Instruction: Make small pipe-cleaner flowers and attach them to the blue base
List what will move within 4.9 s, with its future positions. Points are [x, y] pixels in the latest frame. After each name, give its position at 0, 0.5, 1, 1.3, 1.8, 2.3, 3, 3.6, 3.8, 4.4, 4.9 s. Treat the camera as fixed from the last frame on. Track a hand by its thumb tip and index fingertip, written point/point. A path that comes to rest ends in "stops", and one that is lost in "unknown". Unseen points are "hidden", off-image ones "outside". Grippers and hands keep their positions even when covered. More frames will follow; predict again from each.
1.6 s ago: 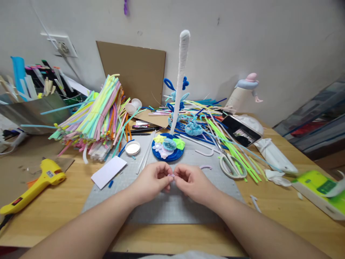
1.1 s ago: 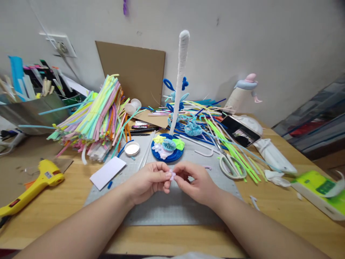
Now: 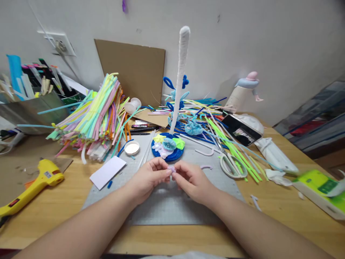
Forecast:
small lilac pipe-cleaner flower: [172, 170] [174, 176] [172, 176] [173, 178] [173, 169] [174, 174] [172, 167] [171, 168] [171, 167] [172, 171] [173, 170]
right hand: [173, 175]/[171, 176] [172, 175]/[175, 182] [176, 179]/[170, 179] [176, 180]/[171, 183] [173, 173]/[172, 176] [174, 168]/[174, 173] [174, 167]/[174, 170] [175, 166]/[173, 169] [179, 162]/[175, 170] [174, 168]/[167, 178] [171, 170]/[173, 176]

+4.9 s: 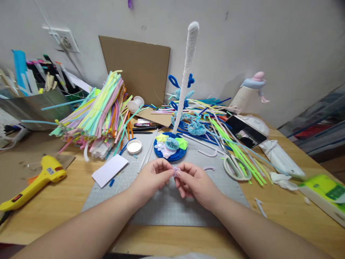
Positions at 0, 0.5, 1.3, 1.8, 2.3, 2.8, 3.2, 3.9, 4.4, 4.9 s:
right hand: [175, 170]/[176, 176] [175, 177]/[176, 181] [176, 173]/[176, 178] [177, 175]/[179, 180] [175, 172]/[176, 176] [176, 172]/[176, 178] [176, 175]/[179, 180] [177, 174]/[177, 180] [178, 170]/[178, 175] [176, 173]/[177, 180]

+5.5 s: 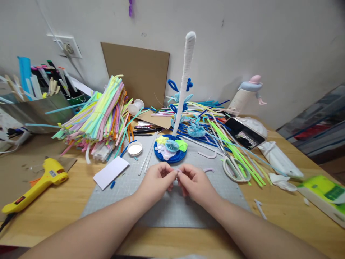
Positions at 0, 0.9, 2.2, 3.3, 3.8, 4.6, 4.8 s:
small lilac pipe-cleaner flower: [177, 173] [156, 171] hidden hidden hidden hidden hidden
looped lilac pipe-cleaner flower: hidden [174, 183] [172, 175] [173, 179] [174, 179] [173, 174] [173, 179]
left hand: [178, 172]/[174, 176] [151, 151]/[151, 147] [176, 170]/[174, 170] [179, 179]/[175, 178] [178, 176]/[176, 178] [180, 182]/[176, 175] [181, 186]/[173, 180]
right hand: [177, 174]/[179, 181] [196, 156]/[193, 158] [173, 175]/[174, 177] [174, 183]/[171, 179] [172, 185]/[175, 179] [175, 175]/[175, 176] [176, 178]/[175, 178]

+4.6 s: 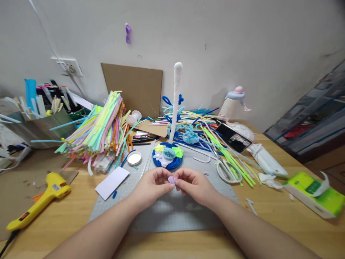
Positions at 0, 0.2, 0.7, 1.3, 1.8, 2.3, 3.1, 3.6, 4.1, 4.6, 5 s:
looped lilac pipe-cleaner flower: [172, 180] [172, 185] [175, 187] [174, 185] [172, 185] [172, 189] [178, 189] [175, 179] [173, 178] [173, 180] [174, 181]
left hand: [178, 186]/[174, 180] [178, 189]/[172, 184] [176, 184]/[173, 186] [179, 188]/[176, 186] [178, 187]/[175, 185] [173, 190]/[175, 192] [170, 192]/[179, 193] [177, 184]/[175, 181] [176, 177]/[170, 179] [175, 179]/[171, 184] [174, 179]/[175, 183]
right hand: [173, 180]/[174, 182] [174, 183]/[174, 183] [176, 189]/[177, 188] [179, 188]/[176, 193] [179, 190]/[175, 194] [179, 191]/[177, 195] [177, 190]/[179, 189] [176, 174]/[178, 180] [172, 181]/[173, 182] [174, 183]/[175, 187] [175, 177]/[172, 178]

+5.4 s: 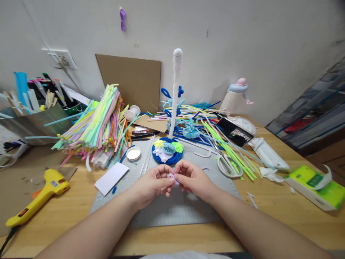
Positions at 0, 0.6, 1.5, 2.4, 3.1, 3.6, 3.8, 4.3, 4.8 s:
looped lilac pipe-cleaner flower: [172, 178] [172, 180] [173, 180] [174, 188] [178, 176] [173, 169] [172, 170] [172, 169] [170, 173]
left hand: [177, 178]/[174, 175] [175, 181]/[174, 182] [178, 184]/[173, 183] [177, 187]/[178, 192] [179, 183]/[175, 180] [176, 174]/[173, 175] [175, 172]/[175, 173] [176, 173]/[177, 173] [175, 177]/[175, 179]
right hand: [173, 174]/[177, 173] [175, 179]/[176, 181] [181, 186]/[176, 188] [176, 187]/[175, 189] [179, 167]/[179, 177] [174, 172]/[175, 174] [174, 178]/[173, 177] [175, 178]/[174, 178] [174, 182]/[174, 184]

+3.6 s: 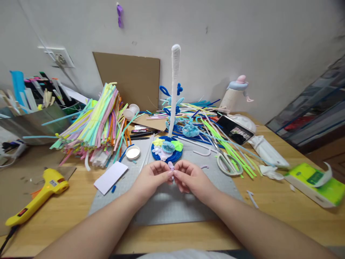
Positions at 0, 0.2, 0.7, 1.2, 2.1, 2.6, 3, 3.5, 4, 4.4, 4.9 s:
looped lilac pipe-cleaner flower: [171, 168] [171, 168] [171, 168] [169, 172] [169, 174] [170, 172] [170, 171] [171, 171] [170, 171] [172, 170] [170, 171]
right hand: [173, 171]/[174, 173] [173, 177]/[172, 176] [174, 176]/[173, 177] [172, 180]/[173, 183] [176, 177]/[172, 177] [178, 175]/[172, 175] [176, 176]/[174, 177] [174, 175]/[171, 177] [173, 173]/[172, 175] [174, 171]/[176, 174] [176, 175]/[171, 173]

